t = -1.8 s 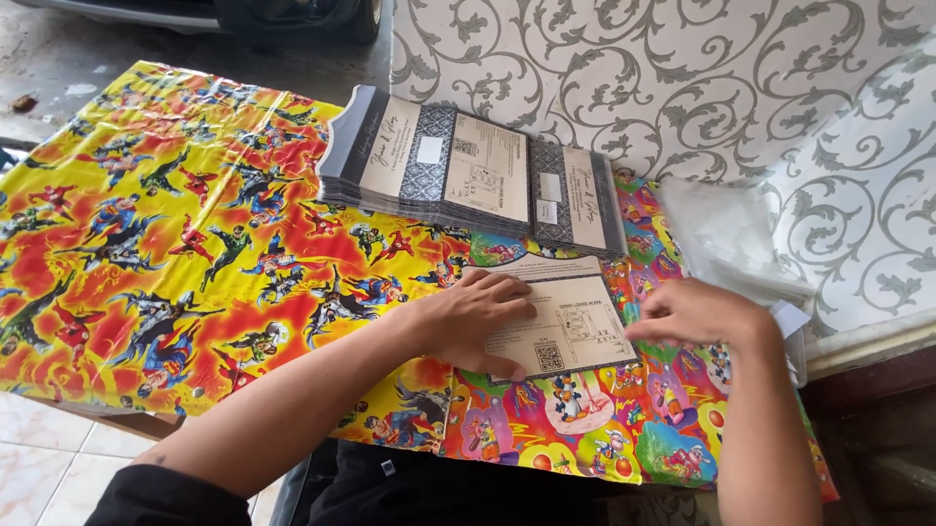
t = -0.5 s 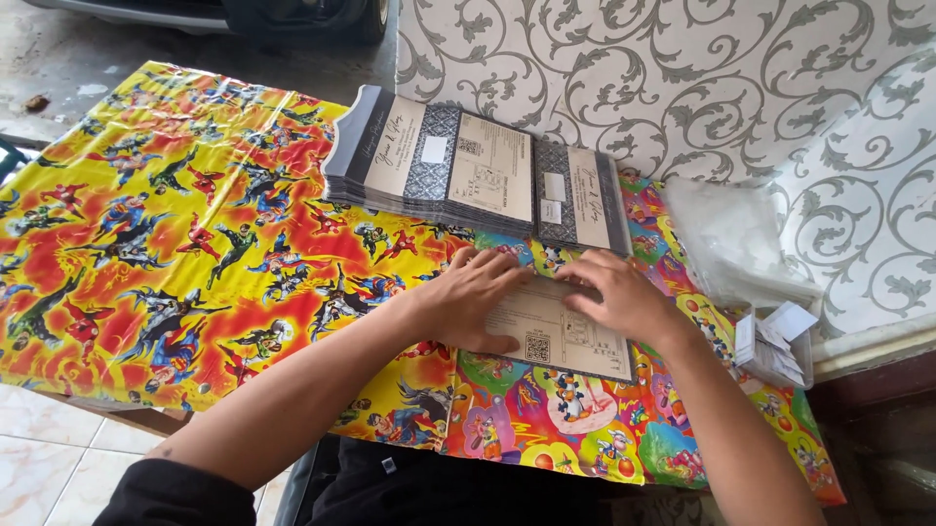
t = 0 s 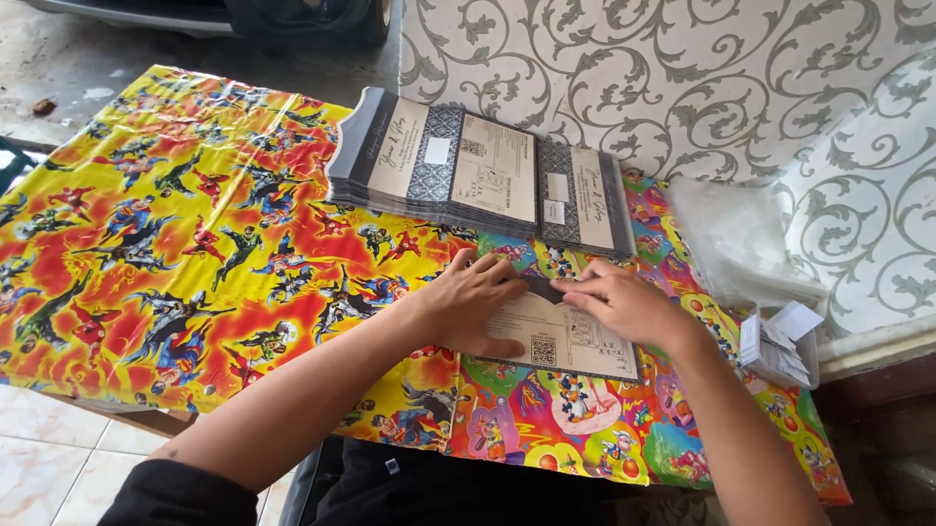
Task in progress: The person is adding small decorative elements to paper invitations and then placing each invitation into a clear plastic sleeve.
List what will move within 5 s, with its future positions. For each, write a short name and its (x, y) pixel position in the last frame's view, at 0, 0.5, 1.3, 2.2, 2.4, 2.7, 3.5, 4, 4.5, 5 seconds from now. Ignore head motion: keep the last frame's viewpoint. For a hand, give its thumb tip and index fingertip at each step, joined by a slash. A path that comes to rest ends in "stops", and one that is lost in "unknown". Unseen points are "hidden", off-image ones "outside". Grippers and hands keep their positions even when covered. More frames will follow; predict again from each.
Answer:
clear plastic sleeve: hidden hidden hidden hidden hidden hidden (509, 265) (519, 266) stops
left hand: (521, 354)/(520, 292) (522, 357)/(521, 289) (523, 353)/(519, 288) (527, 350)/(496, 292) (530, 314)/(509, 283) (528, 302)/(513, 279) (437, 169)/(479, 205) (496, 245)/(490, 222) (495, 248)/(496, 240) (485, 242)/(481, 221)
right hand: (563, 301)/(563, 293) (603, 273)/(596, 274) (554, 301)/(551, 281) (702, 237)/(703, 232) (711, 256)/(726, 251) (741, 240)/(732, 249) (552, 310)/(536, 308) (563, 293)/(555, 287) (562, 294)/(561, 244) (558, 318)/(550, 260)

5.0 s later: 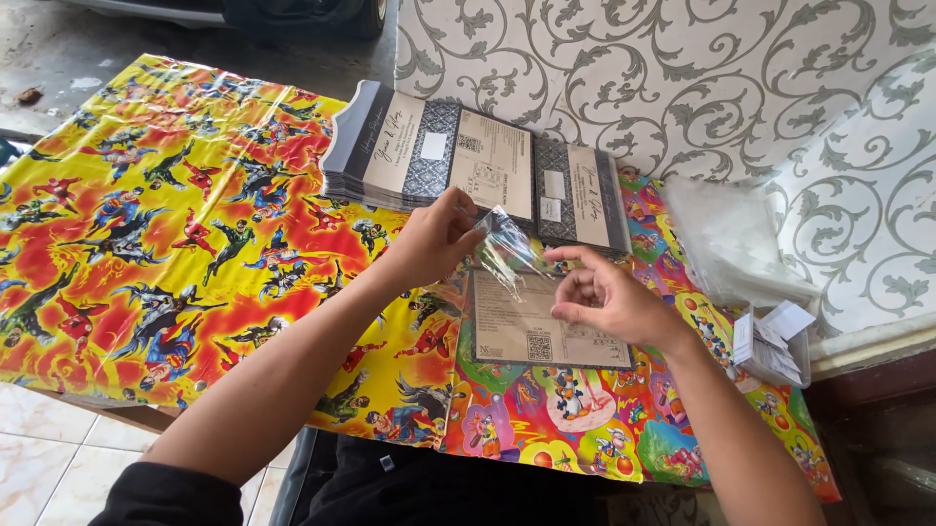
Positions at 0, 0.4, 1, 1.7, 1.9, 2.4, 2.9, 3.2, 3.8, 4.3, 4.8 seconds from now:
clear plastic sleeve: (519, 267) (522, 294) (520, 287) (519, 289) (522, 289) (538, 283) (544, 290) (540, 286) (540, 282) (538, 267) (536, 267)
left hand: (480, 238)/(476, 217) (487, 254)/(486, 250) (486, 251)/(482, 251) (475, 237)/(476, 240) (479, 220)/(481, 237) (486, 270)/(468, 247) (474, 257)/(467, 257) (477, 259)/(465, 261) (469, 247)/(461, 257) (482, 270)/(467, 258) (474, 258)/(462, 259)
right hand: (553, 316)/(546, 258) (548, 305)/(539, 271) (546, 316)/(534, 271) (549, 321)/(539, 277) (560, 311)/(547, 270) (576, 285)/(563, 259) (579, 292)/(574, 245) (579, 293)/(573, 247) (593, 295)/(583, 250) stops

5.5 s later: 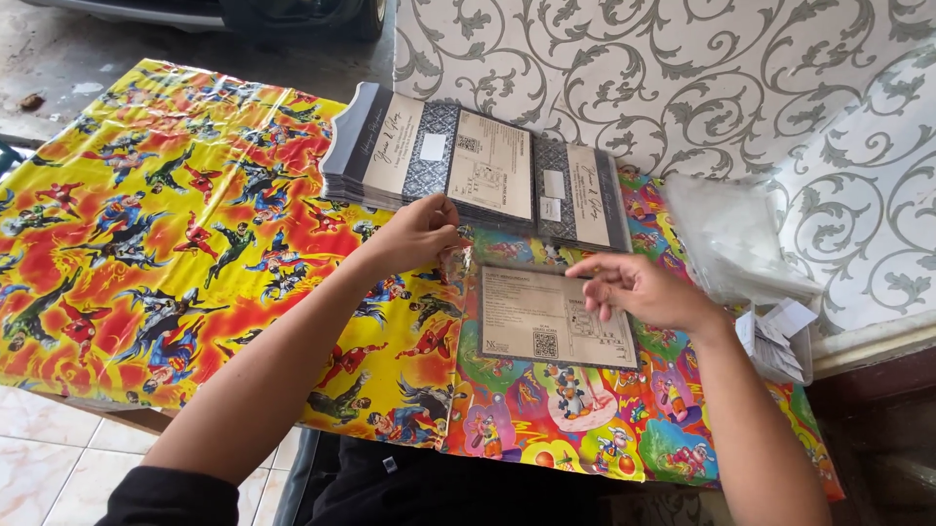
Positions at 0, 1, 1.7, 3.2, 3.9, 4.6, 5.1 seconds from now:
beige and navy invitation card: (556, 316) (618, 366) (620, 360) (604, 376) (610, 390) (608, 401) (607, 360)
clear plastic sleeve: (524, 289) (478, 289) (445, 319) (434, 303) (430, 296) (430, 299) (434, 309)
left hand: (461, 239)/(461, 233) (468, 240)/(473, 240) (489, 316)/(502, 291) (512, 309)/(524, 303) (510, 294)/(506, 292) (506, 324)/(500, 303) (502, 346)/(528, 290)
right hand: (584, 290)/(568, 276) (572, 287)/(581, 294) (583, 292)/(584, 281) (569, 307)/(566, 302) (566, 341)/(572, 320) (568, 345)/(579, 340) (571, 297)/(569, 298)

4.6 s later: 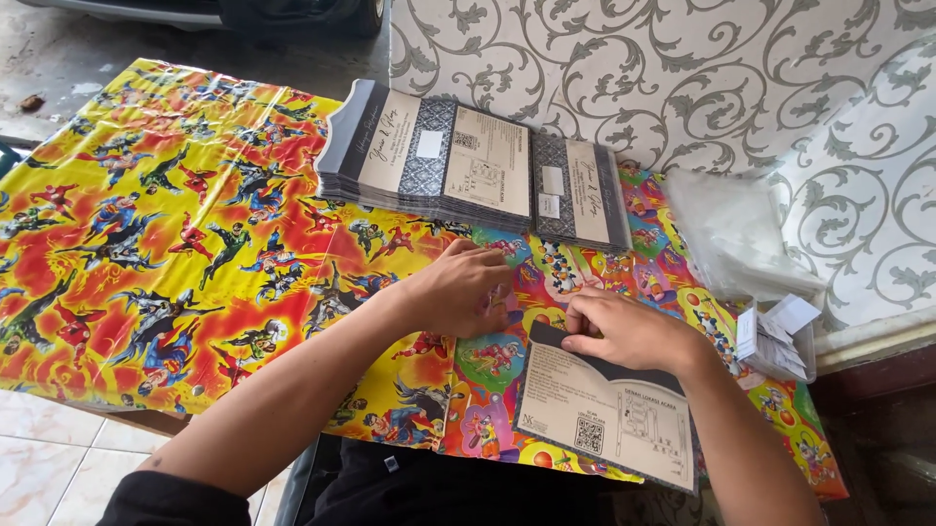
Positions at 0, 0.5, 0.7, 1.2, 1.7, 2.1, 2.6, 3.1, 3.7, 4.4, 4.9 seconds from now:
beige and navy invitation card: (607, 400) (606, 359) (601, 366) (592, 358) (593, 355) (594, 350) (590, 352) (590, 348) (592, 345) stops
clear plastic sleeve: (427, 297) (431, 307) (431, 309) (432, 313) (432, 312) (436, 315) (436, 314) (440, 312) stops
left hand: (504, 322)/(498, 301) (500, 344)/(526, 287) (497, 357)/(531, 289) (500, 359)/(534, 300) (508, 349)/(524, 295) (502, 363)/(515, 309) (492, 364)/(521, 303) (486, 364)/(516, 302) (487, 358)/(513, 298) (494, 366)/(517, 307) (501, 367)/(509, 305)
right hand: (567, 343)/(578, 338) (570, 295)/(568, 296) (548, 310)/(549, 311) (542, 304)/(547, 304) (545, 299)/(547, 297) (552, 293)/(551, 292) (553, 289)/(551, 290) (559, 286)/(555, 285) (566, 285)/(561, 281) (564, 281)/(554, 278) (564, 283)/(547, 288)

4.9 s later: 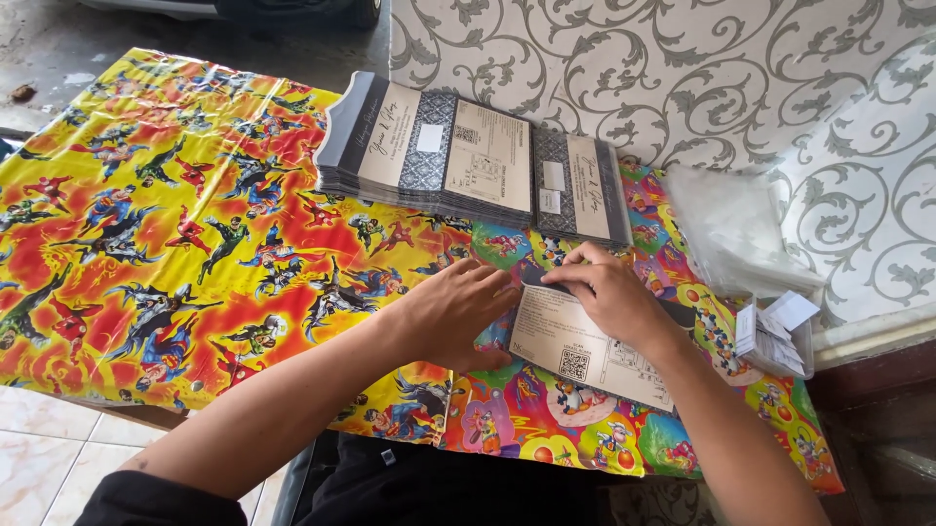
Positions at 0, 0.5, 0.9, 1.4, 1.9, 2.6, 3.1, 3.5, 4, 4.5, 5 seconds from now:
beige and navy invitation card: (597, 338) (590, 335) (586, 336) (579, 334) (578, 334) (592, 312) (583, 276) (578, 269) (575, 275) (571, 283) (566, 282)
clear plastic sleeve: (445, 304) (447, 303) (449, 302) (451, 300) (453, 295) (462, 244) (528, 166) (541, 137) (553, 137) (569, 168) (565, 173)
left hand: (501, 362)/(509, 300) (506, 359)/(515, 304) (510, 359)/(516, 302) (522, 358)/(519, 296) (531, 357)/(524, 298) (525, 317)/(530, 263) (529, 273)/(485, 235) (507, 234)/(514, 236) (506, 232)/(516, 247) (498, 235)/(508, 202) (493, 215)/(515, 224)
right hand: (564, 278)/(547, 283) (572, 274)/(552, 271) (568, 273)/(547, 271) (553, 279)/(539, 275) (556, 271)/(542, 265) (587, 253)/(570, 243) (639, 219)/(631, 213) (647, 225)/(649, 228) (642, 227)/(643, 228) (636, 239)/(626, 213) (633, 235)/(625, 209)

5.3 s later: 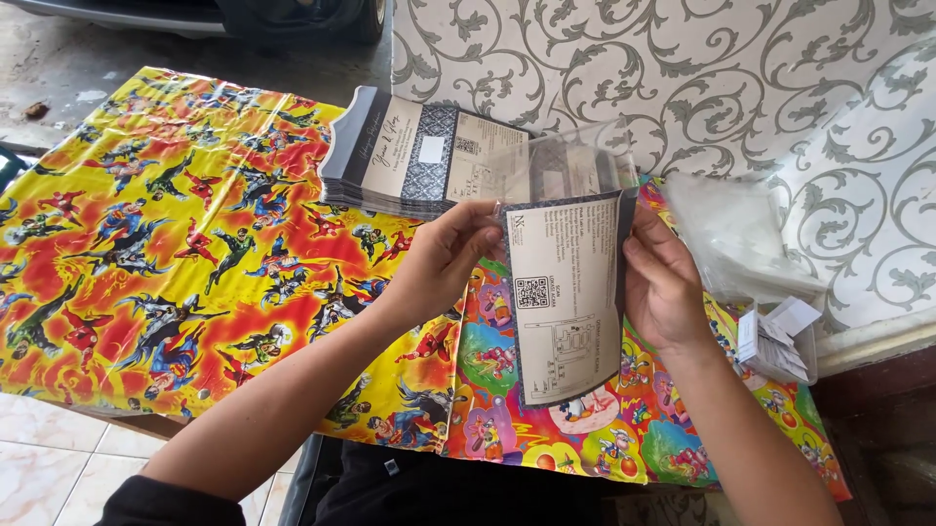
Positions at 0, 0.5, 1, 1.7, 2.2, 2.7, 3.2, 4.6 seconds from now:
beige and navy invitation card: (566, 297) (557, 294) (562, 284) (558, 292) (566, 313) (572, 335) (568, 344) (569, 316)
clear plastic sleeve: (563, 193) (555, 216) (559, 246) (560, 267) (568, 293) (574, 321) (570, 332) (569, 305)
left hand: (494, 234)/(510, 215) (499, 247)/(508, 230) (497, 246)/(514, 245) (516, 272)/(523, 259) (521, 257)/(527, 261) (529, 280)/(535, 279) (529, 285)/(530, 289) (522, 266)/(512, 279)
right hand: (629, 240)/(618, 211) (622, 245)/(613, 223) (632, 252)/(629, 235) (635, 250)/(625, 238) (657, 256)/(630, 260) (622, 257)/(626, 236) (622, 242)/(607, 236) (627, 245)/(634, 233)

